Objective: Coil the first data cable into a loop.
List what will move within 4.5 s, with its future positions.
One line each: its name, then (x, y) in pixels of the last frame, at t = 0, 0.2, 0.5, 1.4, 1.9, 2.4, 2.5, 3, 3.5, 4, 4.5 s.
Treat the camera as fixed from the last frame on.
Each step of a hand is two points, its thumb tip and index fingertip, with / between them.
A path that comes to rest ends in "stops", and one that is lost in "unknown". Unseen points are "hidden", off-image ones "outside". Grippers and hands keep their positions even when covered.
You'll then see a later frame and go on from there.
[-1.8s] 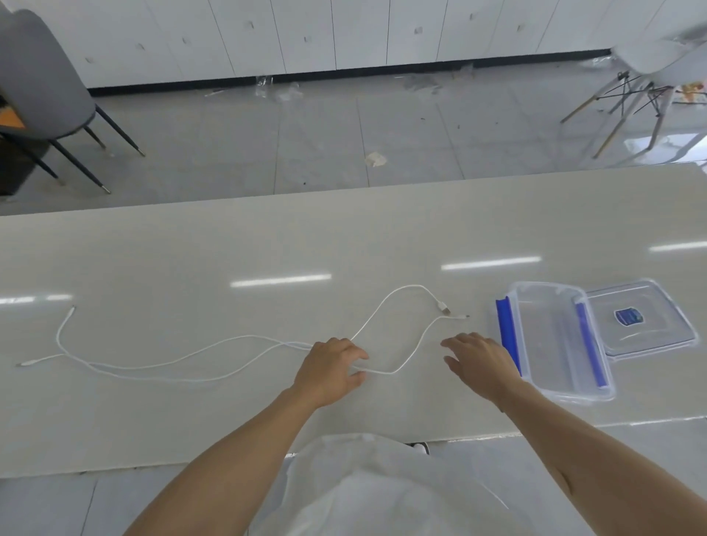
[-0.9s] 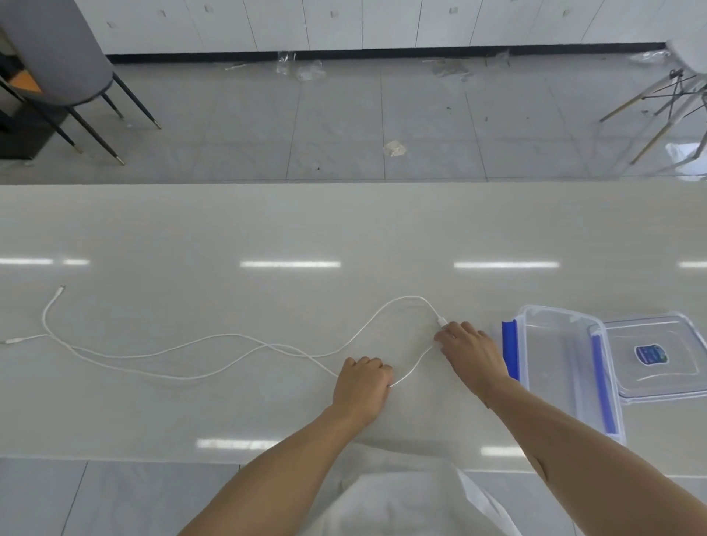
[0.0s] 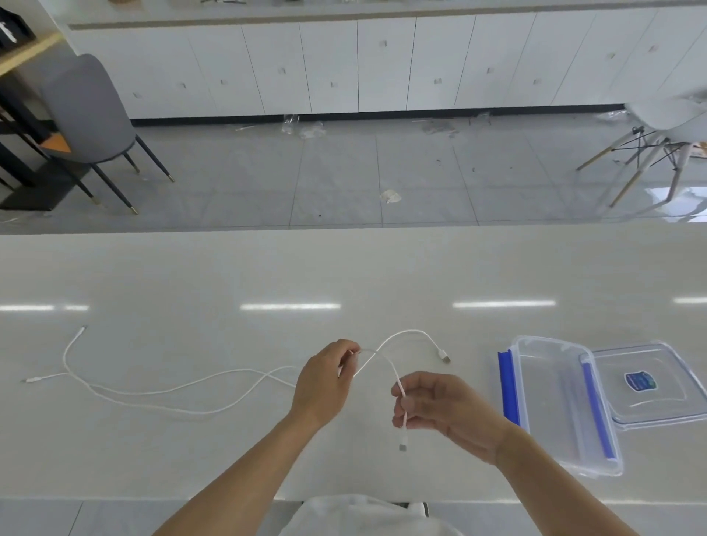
white data cable: (256, 385) (246, 392) (236, 400) (211, 402) (211, 405) (229, 438) (225, 447) (350, 347) (345, 378) (364, 338) (363, 331)
left hand: (351, 353)/(358, 353) (341, 348)/(348, 348) (349, 371)/(356, 371) (356, 380)/(350, 384) (349, 352)/(348, 358) (368, 379)/(378, 392) (367, 381)/(378, 389) (351, 365)/(340, 377) (335, 339)/(330, 345) (354, 352)/(360, 370) (357, 372)/(359, 380)
right hand: (399, 408)/(390, 401) (374, 423)/(366, 419) (364, 384)/(352, 375) (360, 381)/(358, 408) (365, 384)/(340, 386) (373, 337)/(361, 321) (369, 337)/(361, 321) (359, 359)/(356, 370) (358, 377)/(329, 383) (367, 332)/(348, 322) (365, 347)/(352, 352)

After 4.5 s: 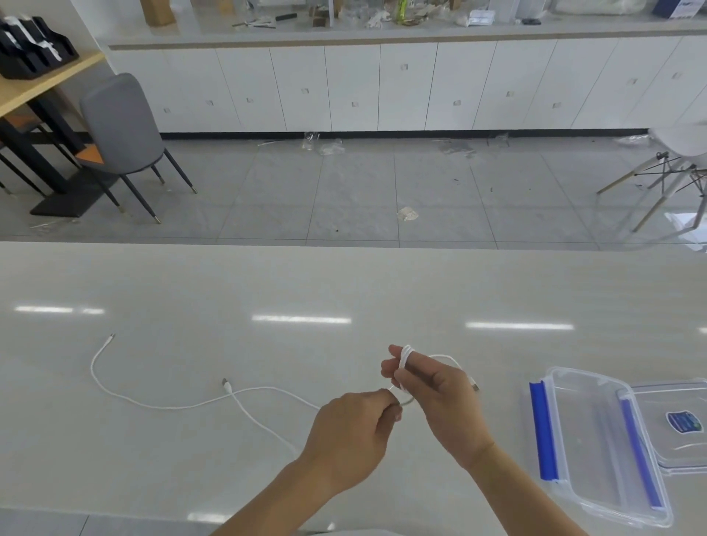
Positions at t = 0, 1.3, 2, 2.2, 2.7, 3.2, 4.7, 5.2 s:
white data cable: (404, 360) (408, 360) (382, 415) (383, 412) (413, 355) (406, 366) (404, 369) (404, 372)
left hand: (393, 401)/(394, 409) (400, 395)/(406, 413) (369, 364)/(361, 375) (367, 352)/(365, 363) (402, 385)/(403, 408) (398, 395)/(393, 412) (387, 374)/(408, 389) (396, 373)/(408, 385)
right hand: (400, 375)/(388, 380) (409, 347)/(395, 342) (387, 404)/(364, 412) (383, 402)/(360, 406) (420, 343)/(395, 333) (408, 353)/(391, 362) (414, 345)/(388, 340) (410, 354)/(392, 360)

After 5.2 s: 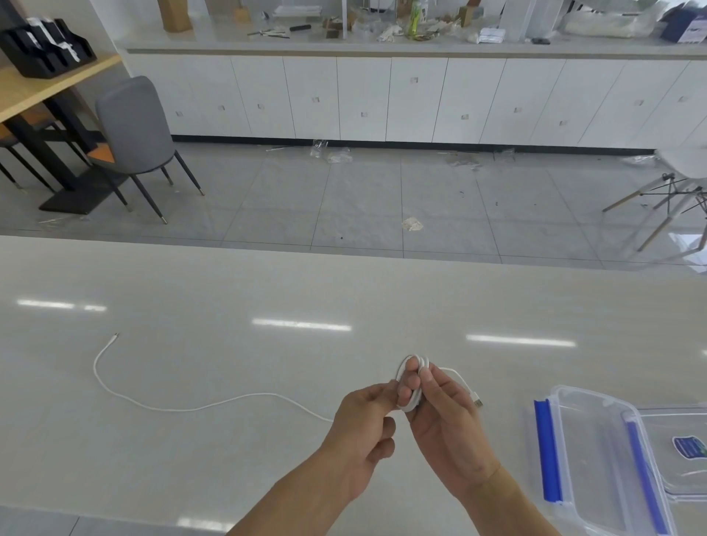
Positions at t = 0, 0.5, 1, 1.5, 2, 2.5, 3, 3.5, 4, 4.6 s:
white data cable: (412, 385) (403, 379) (404, 410) (406, 407) (408, 408) (403, 401) (408, 397) (417, 392) (401, 409) (439, 455)
left hand: (404, 386)/(416, 399) (379, 364)/(392, 371) (402, 380)/(400, 385) (376, 375)/(387, 380) (409, 396)/(406, 376) (399, 384)/(389, 354) (389, 393)/(406, 396) (373, 391)/(390, 394) (389, 389)/(394, 389) (424, 443)/(417, 439)
right hand: (418, 367)/(400, 372) (418, 386)/(395, 392) (408, 393)/(403, 420) (417, 394)/(409, 418) (407, 386)/(410, 423) (413, 388)/(403, 404) (421, 383)/(409, 402) (427, 378)/(416, 393) (412, 398)/(401, 409) (451, 456)/(454, 451)

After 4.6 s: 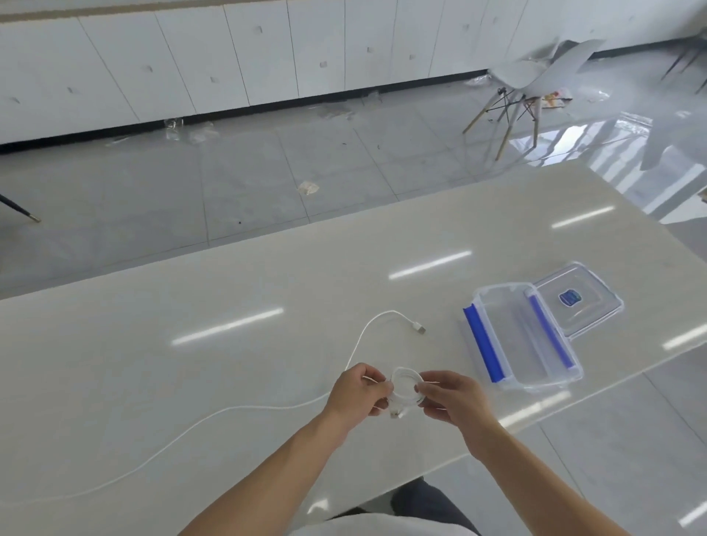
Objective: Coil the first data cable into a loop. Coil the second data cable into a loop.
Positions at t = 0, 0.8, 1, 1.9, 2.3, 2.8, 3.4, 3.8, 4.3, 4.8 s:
white data cable: (405, 390) (430, 388) stops
white data cable: (245, 407) (245, 407) (245, 407) (314, 313) (323, 306) (329, 321) (296, 342) (256, 358) (382, 297) (390, 258)
left hand: (390, 386)/(383, 385) (414, 382)/(413, 382) (413, 383)/(411, 381) (382, 317)/(377, 315) (376, 303)/(379, 307) (374, 287)/(381, 285) (379, 321)/(387, 335) (368, 321)/(363, 333) (340, 294)/(341, 304) (363, 328)/(373, 344)
right hand: (416, 386)/(416, 380) (441, 379)/(438, 377) (439, 378)/(437, 377) (409, 324)/(404, 307) (409, 321)/(405, 323) (402, 311)/(388, 314) (378, 282)/(368, 271) (369, 326)/(373, 340) (370, 324)/(356, 335) (365, 293)/(357, 283)

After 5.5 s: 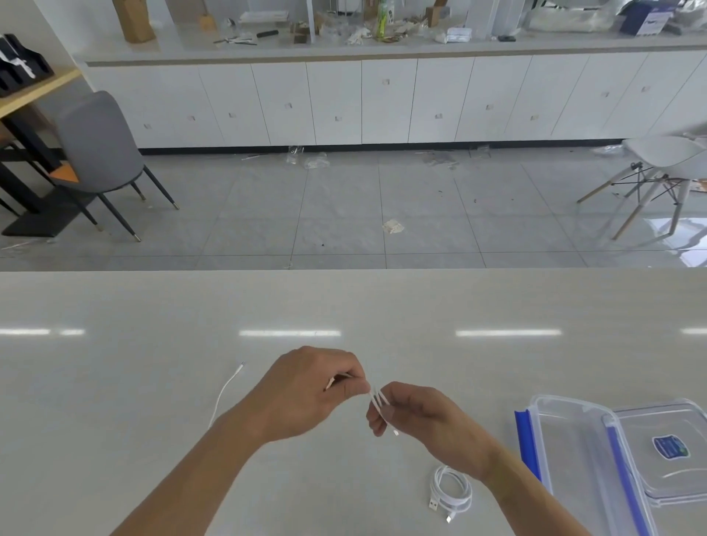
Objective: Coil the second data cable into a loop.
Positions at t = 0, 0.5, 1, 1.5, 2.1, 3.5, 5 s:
white data cable: (382, 407) (401, 363) (407, 360) (392, 409) (404, 361) (392, 391) (375, 428)
left hand: (366, 377)/(358, 386) (374, 362)/(377, 387) (397, 401)/(398, 424) (376, 386)/(366, 396) (390, 380)/(396, 401) (361, 359)/(363, 381) (347, 344)/(353, 359)
right hand: (385, 407)/(375, 422) (391, 372)/(378, 362) (396, 369)/(388, 358) (391, 405)/(384, 419) (395, 362)/(384, 352) (381, 400)/(371, 397) (364, 420)/(351, 427)

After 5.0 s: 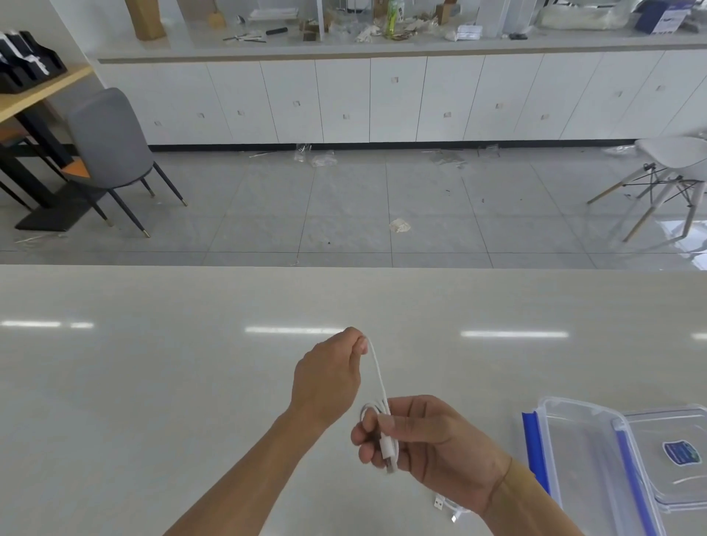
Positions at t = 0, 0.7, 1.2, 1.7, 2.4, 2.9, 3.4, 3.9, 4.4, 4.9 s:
white data cable: (383, 425) (418, 364) (397, 393) (402, 403) (424, 361) (407, 385) (386, 408) (387, 428) (388, 438) (393, 416)
left hand: (355, 342)/(362, 357) (393, 415)/(394, 435) (396, 412)/(384, 423) (381, 375)/(374, 387) (407, 395)/(412, 391) (411, 403)/(399, 409) (408, 406)/(405, 380) (398, 418)/(405, 414) (394, 443)/(396, 423) (390, 412)/(391, 405)
right hand: (372, 417)/(360, 424) (408, 367)/(398, 356) (390, 401)/(393, 416) (392, 412)/(384, 412) (415, 366)/(410, 346) (408, 379)/(394, 403) (390, 426)/(373, 425) (385, 455)/(379, 455) (386, 473)/(382, 464) (385, 432)/(395, 449)

